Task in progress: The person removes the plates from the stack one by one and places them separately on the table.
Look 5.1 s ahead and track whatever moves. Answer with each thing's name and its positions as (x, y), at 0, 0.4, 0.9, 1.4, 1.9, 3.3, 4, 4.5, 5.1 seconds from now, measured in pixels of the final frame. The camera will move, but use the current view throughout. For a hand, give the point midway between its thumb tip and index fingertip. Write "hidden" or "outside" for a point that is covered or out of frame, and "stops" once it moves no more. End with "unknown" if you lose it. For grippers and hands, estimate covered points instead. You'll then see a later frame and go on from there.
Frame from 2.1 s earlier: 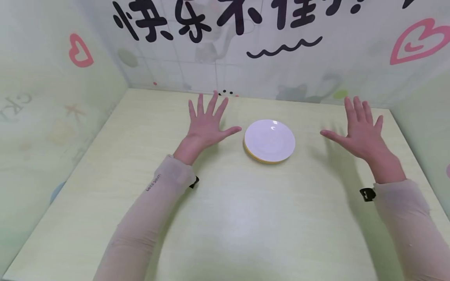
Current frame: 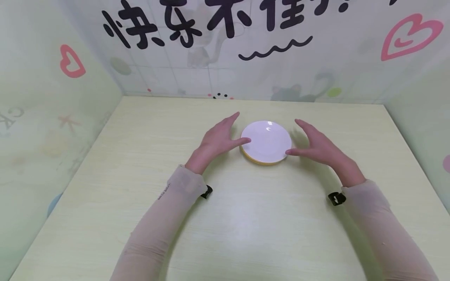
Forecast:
white plate: (266, 141) (266, 141) (266, 141) (266, 141) (266, 141) (253, 135) (237, 117) (231, 112) (226, 112)
left hand: (238, 126) (240, 130) (239, 133) (239, 136) (238, 136) (225, 129) (209, 116) (204, 113) (201, 113)
right hand: (285, 136) (280, 140) (278, 142) stops

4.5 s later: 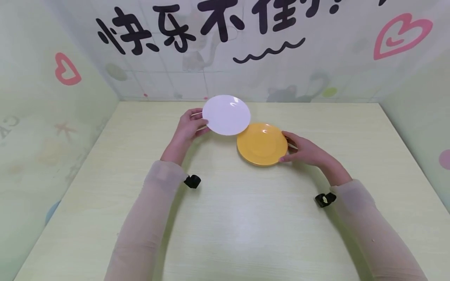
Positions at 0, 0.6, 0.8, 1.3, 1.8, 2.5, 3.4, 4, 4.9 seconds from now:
white plate: (226, 115) (222, 114) (221, 115) (220, 118) stops
left hand: (200, 116) (197, 116) (196, 117) (196, 118) (194, 118) (190, 121) (191, 122) (200, 125) (214, 132)

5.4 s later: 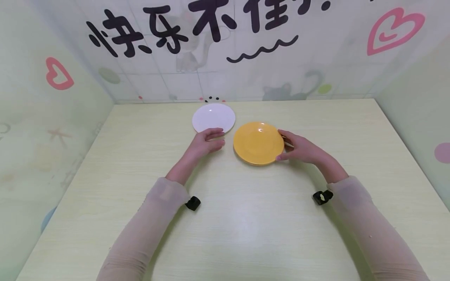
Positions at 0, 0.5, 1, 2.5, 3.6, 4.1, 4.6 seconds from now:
orange plate: (259, 143) (259, 143) (259, 143) (258, 142) (248, 138) (241, 132) (231, 127)
left hand: (217, 136) (224, 138) (229, 140) (230, 142) (221, 134) (214, 129) (203, 126)

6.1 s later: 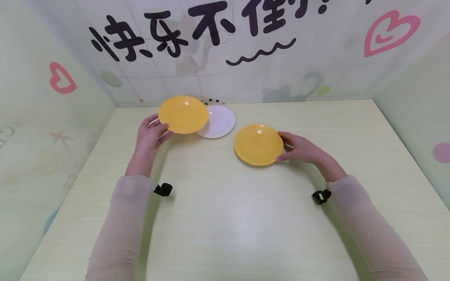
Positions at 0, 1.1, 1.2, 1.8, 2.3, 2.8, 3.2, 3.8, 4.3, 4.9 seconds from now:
orange plate: (184, 115) (169, 122) stops
left hand: (159, 119) (146, 129) (147, 129) (147, 133) (145, 130) (157, 130) (167, 132) (184, 134) (202, 136) (223, 140)

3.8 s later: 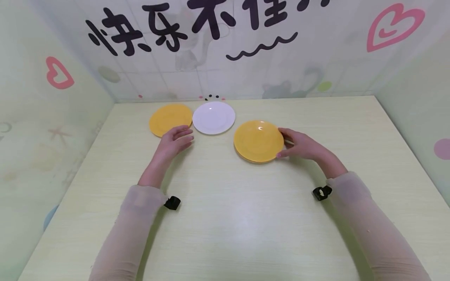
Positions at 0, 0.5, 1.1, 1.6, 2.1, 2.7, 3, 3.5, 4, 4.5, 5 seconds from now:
orange plate: (259, 140) (259, 140) (259, 140) (259, 140) (258, 140) (256, 141) (254, 140) (250, 136) (234, 130) (217, 125) (200, 119)
left hand: (184, 131) (202, 133) (223, 136) (231, 138) (229, 138) (228, 137) (227, 134) (222, 131) (206, 127) (189, 124) (171, 120)

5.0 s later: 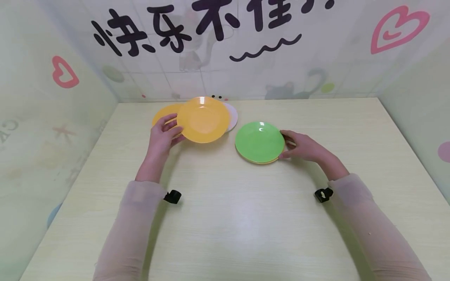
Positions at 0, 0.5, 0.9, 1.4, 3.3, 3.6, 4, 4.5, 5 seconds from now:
orange plate: (203, 119) (173, 113) (149, 114) (136, 121) (131, 129) stops
left hand: (174, 121) (146, 118) (125, 123) (114, 132) (111, 136) (118, 134) (126, 133) (136, 133) (147, 133)

